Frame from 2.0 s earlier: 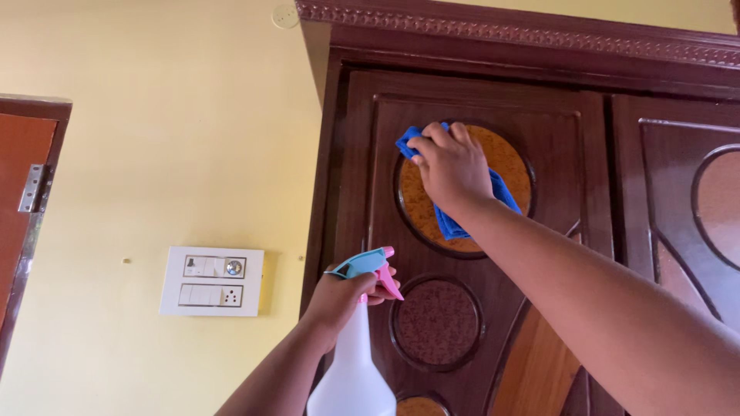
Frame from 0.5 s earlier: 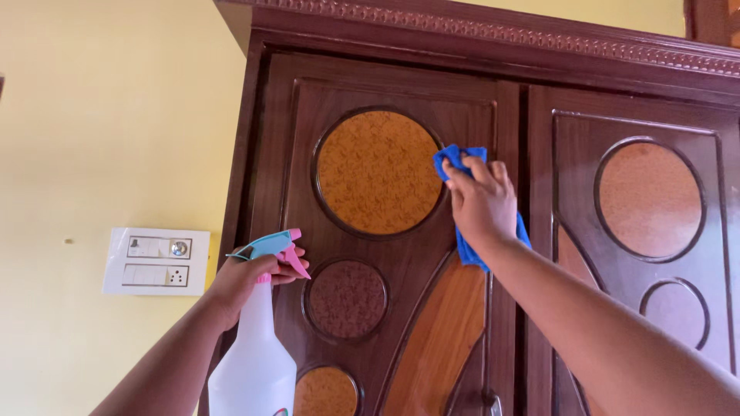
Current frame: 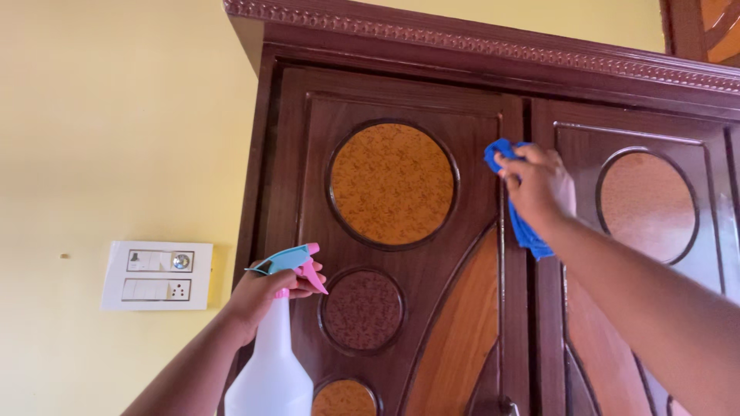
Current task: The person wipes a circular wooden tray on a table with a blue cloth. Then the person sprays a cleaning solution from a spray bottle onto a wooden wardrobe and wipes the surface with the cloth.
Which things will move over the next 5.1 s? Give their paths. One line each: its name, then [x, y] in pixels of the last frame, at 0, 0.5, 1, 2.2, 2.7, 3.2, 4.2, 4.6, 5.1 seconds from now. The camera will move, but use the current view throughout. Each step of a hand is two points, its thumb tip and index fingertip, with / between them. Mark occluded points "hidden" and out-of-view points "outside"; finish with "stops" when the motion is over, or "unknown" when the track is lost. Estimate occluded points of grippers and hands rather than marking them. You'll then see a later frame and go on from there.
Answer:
white spray bottle with teal and pink trigger: [273, 352] [269, 363] [268, 374] [269, 370] [271, 371] [269, 374] stops
blue cloth: [519, 198] [512, 218] [500, 242] [356, 214] [310, 216] [351, 225] [346, 221] [325, 251] [391, 217]
left hand: [294, 276]/[313, 256] [292, 278]/[312, 259] [291, 298]/[312, 274] [295, 297]/[318, 274] [297, 297]/[317, 279] [295, 300]/[317, 275] [295, 300]/[318, 274] [299, 298]/[317, 282] [296, 301]/[318, 275]
right hand: [503, 174]/[496, 166] [501, 191]/[496, 176] [492, 213]/[490, 194] [330, 194]/[322, 175] [280, 202]/[263, 186] [316, 219]/[301, 206] [315, 208]/[300, 194] [287, 245]/[270, 238] [373, 194]/[360, 183]

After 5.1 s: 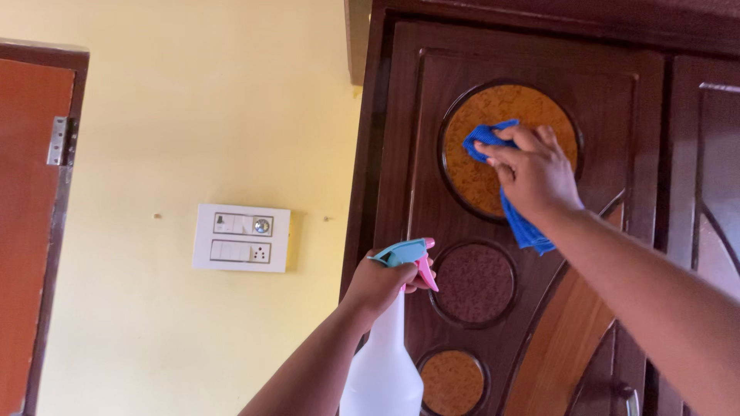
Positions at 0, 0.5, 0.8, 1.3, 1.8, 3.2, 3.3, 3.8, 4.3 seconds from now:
blue cloth: [513, 185] [503, 223] [555, 206] [507, 234] [599, 205] [652, 245] [661, 231] [669, 188] [658, 249]
right hand: [492, 159]/[477, 147] [474, 205]/[452, 189] [536, 180]/[519, 164] [482, 217]/[464, 197] [581, 175]/[572, 154] [638, 213]/[630, 196] [646, 199]/[642, 184] [651, 153]/[646, 129] [641, 216]/[638, 190]

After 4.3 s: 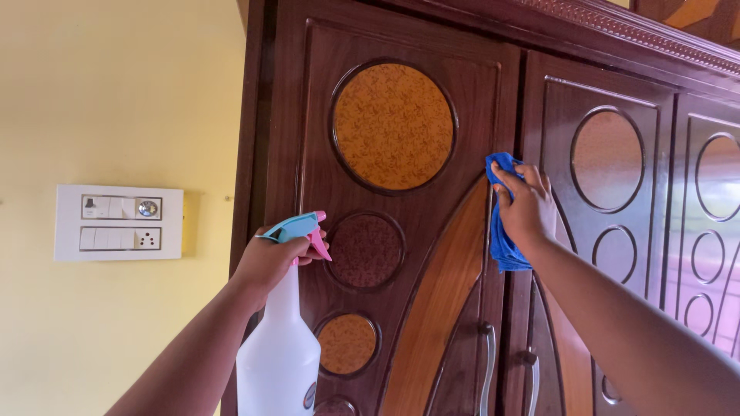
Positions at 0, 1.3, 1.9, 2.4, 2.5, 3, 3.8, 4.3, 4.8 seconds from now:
white spray bottle with teal and pink trigger: [281, 321] [286, 345] [283, 346] [283, 351] [284, 354] [282, 371] [279, 372] [263, 374] [268, 363]
blue cloth: [505, 213] [459, 211] [502, 217] [495, 240] [509, 225] [498, 236] [447, 215] [422, 242] [380, 230]
left hand: [303, 243]/[318, 224] [310, 275]/[328, 253] [305, 275]/[324, 257] [303, 277]/[319, 257] [301, 280]/[316, 257] [301, 297]/[317, 285] [300, 298]/[315, 283] [297, 288]/[312, 265] [303, 287]/[317, 270]
right hand: [496, 187]/[493, 165] [450, 189]/[441, 165] [497, 193]/[492, 171] [479, 218]/[463, 202] [497, 201]/[485, 183] [485, 216]/[472, 193] [425, 192]/[425, 162] [402, 222]/[401, 193] [363, 207]/[355, 182]

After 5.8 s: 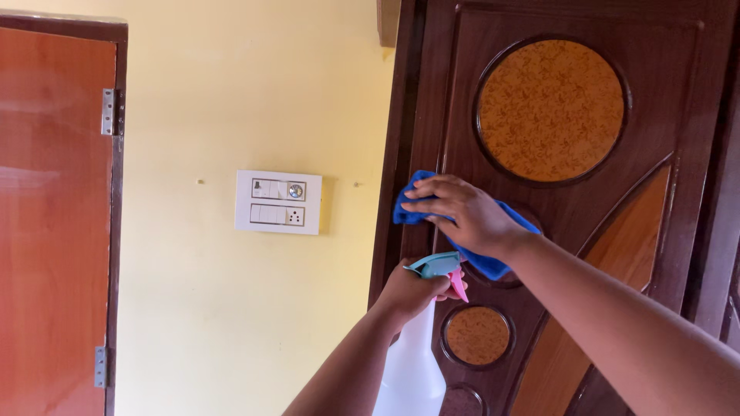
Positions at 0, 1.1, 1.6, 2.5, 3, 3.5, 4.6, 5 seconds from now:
white spray bottle with teal and pink trigger: [413, 349] [416, 353] [421, 351] [421, 349] [423, 353] [422, 361] [421, 368] [418, 384]
blue cloth: [462, 223] [464, 227] [547, 238] [526, 216] [520, 231] [612, 263] [710, 295] [708, 288]
left hand: [446, 282]/[460, 269] [449, 288]/[461, 278] [451, 286]/[467, 263] [450, 285]/[467, 262] [453, 284]/[465, 269] [451, 287]/[464, 271] [450, 288]/[466, 270] [443, 308]/[458, 296]
right hand: [425, 222]/[405, 206] [430, 217]/[412, 198] [514, 224]/[499, 207] [496, 193]/[483, 177] [486, 217]/[469, 202] [586, 245]/[569, 230] [695, 261]/[688, 236] [681, 262]/[681, 233]

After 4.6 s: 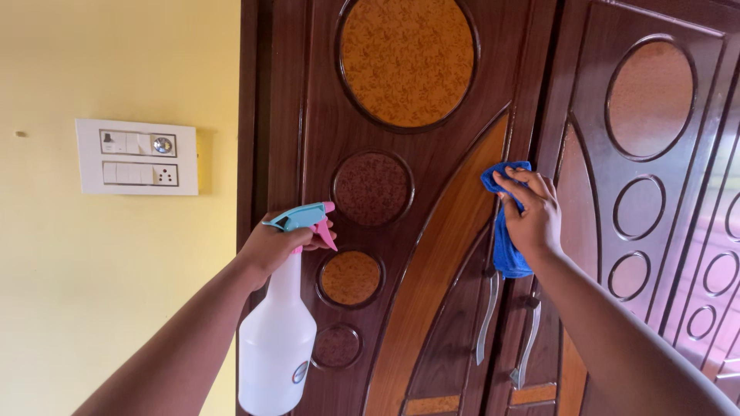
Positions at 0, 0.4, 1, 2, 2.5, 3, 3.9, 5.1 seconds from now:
white spray bottle with teal and pink trigger: [282, 309] [281, 323] [285, 329] [277, 332] stops
blue cloth: [508, 220] [506, 214] [461, 198] [406, 208] [338, 205] [364, 183] [356, 210] [372, 196]
left hand: [308, 232]/[326, 215] [305, 252]/[322, 240] [309, 259]/[326, 236] [304, 262]/[322, 238] stops
right hand: [501, 194]/[496, 174] [491, 195]/[491, 172] [449, 173]/[449, 156] [376, 189]/[368, 174] [298, 193]/[288, 180] [329, 166]/[317, 155] [315, 215]/[298, 207] [344, 173]/[334, 161]

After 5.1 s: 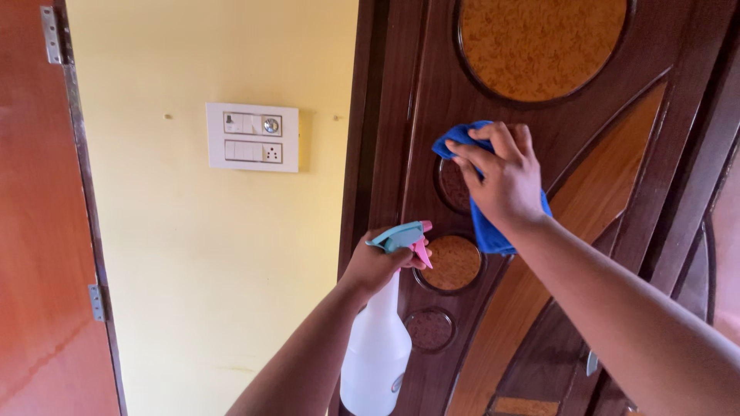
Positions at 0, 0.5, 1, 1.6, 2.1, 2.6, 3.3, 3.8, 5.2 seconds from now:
white spray bottle with teal and pink trigger: [379, 319] [381, 321] [384, 322] [385, 327] [387, 327] [388, 327] [387, 323] [388, 323] [382, 343]
blue cloth: [491, 187] [530, 244] [529, 207] [588, 233] [592, 253] [648, 225] [692, 236] [691, 272] [690, 300]
left hand: [408, 253]/[426, 228] [412, 251]/[426, 234] [411, 254]/[427, 236] [412, 259]/[430, 232] [413, 259]/[429, 239] [415, 259]/[432, 241] [413, 258]/[430, 242] [414, 258]/[431, 245] [409, 279]/[425, 264]
right hand: [459, 160]/[451, 146] [492, 224]/[482, 211] [506, 169]/[508, 157] [560, 199]/[565, 188] [564, 223]/[557, 210] [635, 185]/[637, 168] [666, 194]/[667, 180] [660, 234]/[658, 230] [664, 267]/[651, 248]

